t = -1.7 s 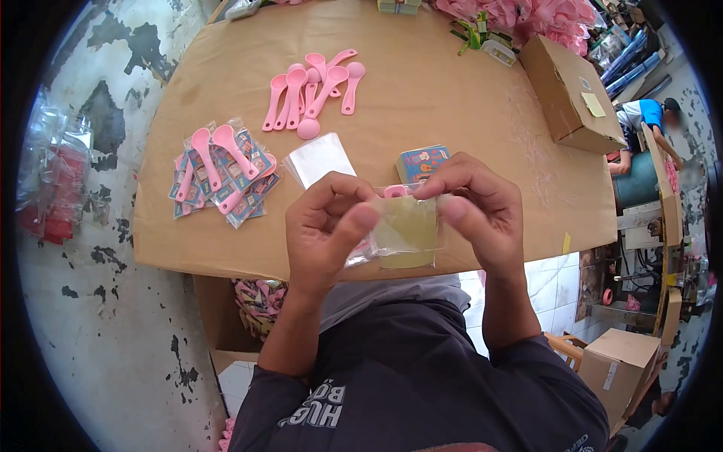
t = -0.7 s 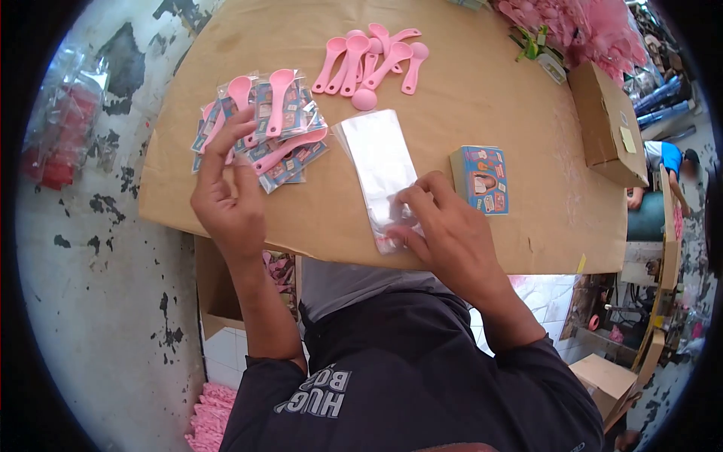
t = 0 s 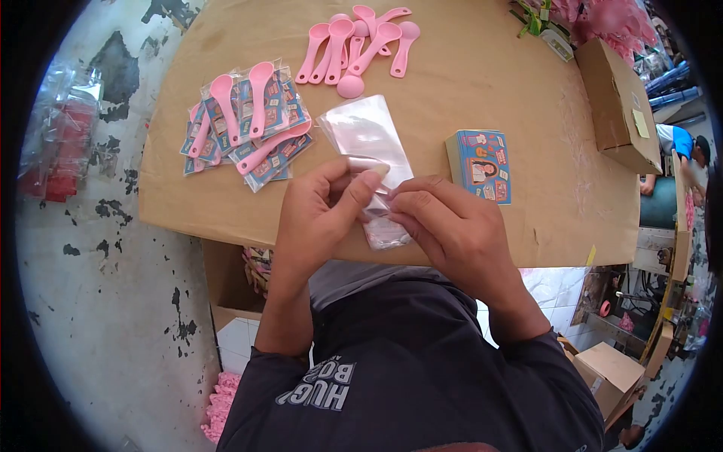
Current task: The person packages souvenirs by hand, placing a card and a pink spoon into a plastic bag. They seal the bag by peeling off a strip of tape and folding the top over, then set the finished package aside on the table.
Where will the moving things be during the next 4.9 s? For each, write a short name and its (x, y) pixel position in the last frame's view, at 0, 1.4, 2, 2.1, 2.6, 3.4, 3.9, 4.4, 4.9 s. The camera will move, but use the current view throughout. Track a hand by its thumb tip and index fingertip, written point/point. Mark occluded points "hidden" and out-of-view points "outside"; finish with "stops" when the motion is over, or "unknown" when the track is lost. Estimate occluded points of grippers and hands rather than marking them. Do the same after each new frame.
clear plastic bag: (361, 164) (342, 146) (343, 156) (340, 160) (374, 162) (397, 174) (409, 221) (301, 203) (255, 215)
blue printed card: (483, 166) (483, 166) (477, 179) (441, 193) (428, 194) (395, 174) (386, 200) (301, 180) (253, 203)
left hand: (368, 167)/(382, 170) (352, 144)/(354, 134) (357, 156)/(360, 136) (360, 156)/(363, 138) (392, 167)/(394, 149) (406, 179)/(398, 124) (373, 170)/(367, 81) (288, 146)/(309, 104) (218, 175)/(243, 136)
right hand: (405, 209)/(408, 200) (502, 170)/(523, 168) (501, 179)/(495, 173) (464, 195)/(458, 186) (454, 201)/(449, 183) (442, 197)/(423, 166) (417, 215)/(427, 213) (396, 239)/(414, 230) (402, 64)/(409, 53)

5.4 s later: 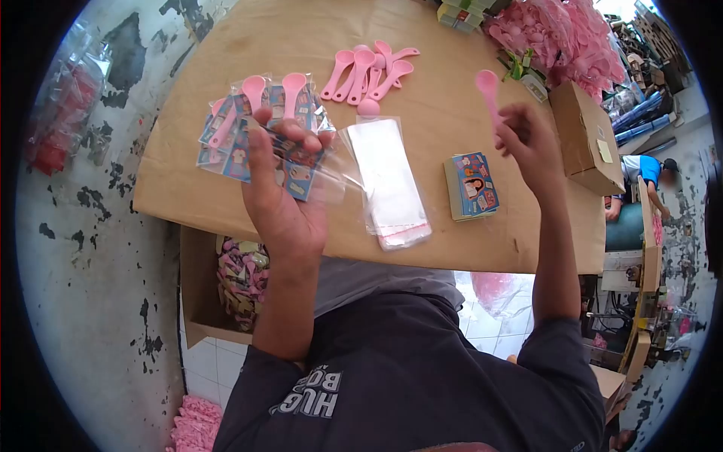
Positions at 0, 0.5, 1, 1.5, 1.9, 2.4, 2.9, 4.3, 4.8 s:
clear plastic bag: (282, 162) (366, 160) (418, 179) (422, 161) (448, 192) (435, 202) (450, 216) (485, 227) (487, 220)
blue printed card: (275, 158) (350, 154) (421, 177) (423, 161) (437, 189) (435, 204) (450, 218) (482, 229) (484, 221)
pink plastic spoon: (491, 102) (409, 193) (415, 163) (414, 145) (440, 177) (445, 166) hidden (483, 199) (481, 193)
thin clear tape strip: hidden hidden hidden hidden (492, 248) (445, 125) hidden hidden hidden
left hand: (250, 131)/(269, 107) (331, 120)/(356, 100) (424, 141)/(440, 134) (423, 110)/(452, 112) (426, 126)/(458, 135) (438, 170)/(443, 148) (461, 201)/(460, 157) (491, 194)/(487, 179) (479, 194)/(478, 175)
right hand: (501, 125)/(500, 115) (448, 228)/(441, 208) (453, 212)/(472, 189) (505, 207)/(520, 181) (475, 199)/(478, 173) (456, 181)/(475, 144) (481, 174)/(492, 156) (506, 207)/(498, 195) (512, 203)/(504, 196)

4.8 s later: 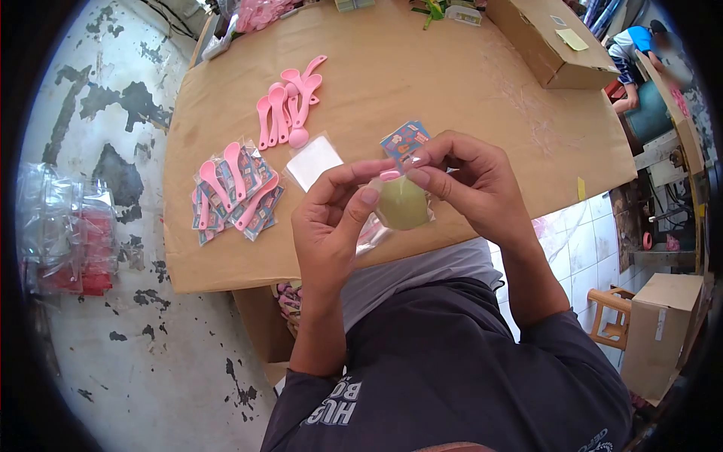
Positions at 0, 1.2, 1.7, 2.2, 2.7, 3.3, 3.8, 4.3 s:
clear plastic bag: (401, 201) (395, 205) (365, 237) (209, 185) (224, 176) stops
blue printed card: (401, 203) (392, 206) (353, 239) (208, 187) (228, 176) stops
pink plastic spoon: (390, 175) (388, 172) (371, 235) (209, 185) (222, 174) stops
clear plastic bag: (316, 165) (316, 165) (316, 165) (316, 165) (326, 194) (321, 200) (323, 190) (306, 182)
blue printed card: (407, 142) (407, 142) (407, 142) (407, 142) (407, 142) (407, 142) (416, 156) (406, 175)
left hand: (371, 183)/(372, 161) (373, 191)/(359, 164) (362, 237)/(363, 213) (217, 187)/(206, 173) (225, 213)/(227, 188) (292, 210)/(315, 208) (312, 183)/(316, 167) (304, 185)/(307, 178)
right hand: (421, 170)/(412, 166) (412, 179)/(418, 167) (400, 208)/(378, 159) (476, 131)/(461, 111) (355, 229)/(341, 212) (353, 221)/(336, 210) (424, 156)/(442, 150) (421, 168)/(417, 166)

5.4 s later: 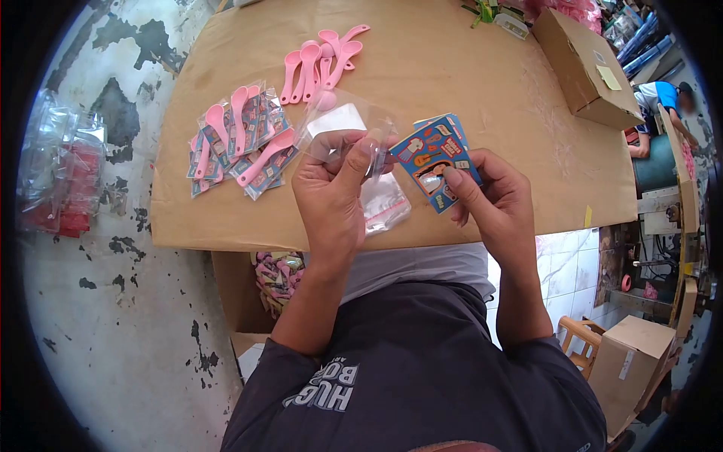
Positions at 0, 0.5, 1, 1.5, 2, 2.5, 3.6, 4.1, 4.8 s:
clear plastic bag: (345, 133) (340, 132) (350, 145) (369, 145) (392, 135) (392, 177) (271, 188) (279, 194) (276, 167)
blue printed card: (436, 164) (438, 165) (432, 160) (407, 179) (401, 145) (385, 169) (269, 185) (273, 187) (266, 163)
pink plastic spoon: (343, 62) (343, 62) (343, 62) (343, 62) (343, 62) (343, 62) (343, 62) (344, 53) (437, 163)
left hand: (361, 136)/(361, 130) (355, 132)/(355, 125) (365, 142)/(369, 120) (373, 143)/(393, 132) (413, 154)/(418, 131) (362, 134)/(333, 71) (232, 151)/(252, 126) (234, 163)/(260, 129) (219, 157)/(240, 118)
right hand: (452, 171)/(443, 166) (456, 172)/(448, 167) (448, 166)/(440, 163) (422, 183)/(418, 177) (440, 156)/(441, 143) (413, 178)/(414, 175) (396, 162)/(389, 155) (339, 87)/(322, 85) (478, 148)/(483, 138)

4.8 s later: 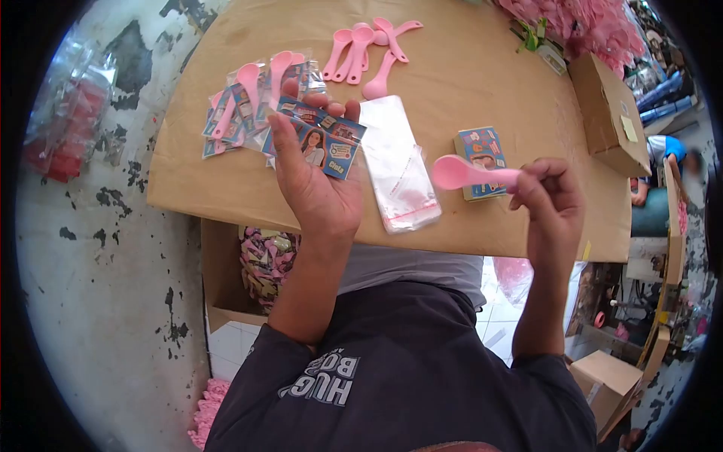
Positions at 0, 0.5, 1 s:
clear plastic bag: (328, 144) (398, 155) (409, 165)
blue printed card: (315, 137) (388, 145) (412, 166)
pink plastic spoon: (477, 175) (398, 158) (405, 144)
left hand: (265, 117)/(294, 81) (341, 108)/(376, 79) (403, 124)/(428, 102)
right hand: (524, 172)/(529, 163) (455, 198)/(453, 185) (434, 201)/(462, 170)

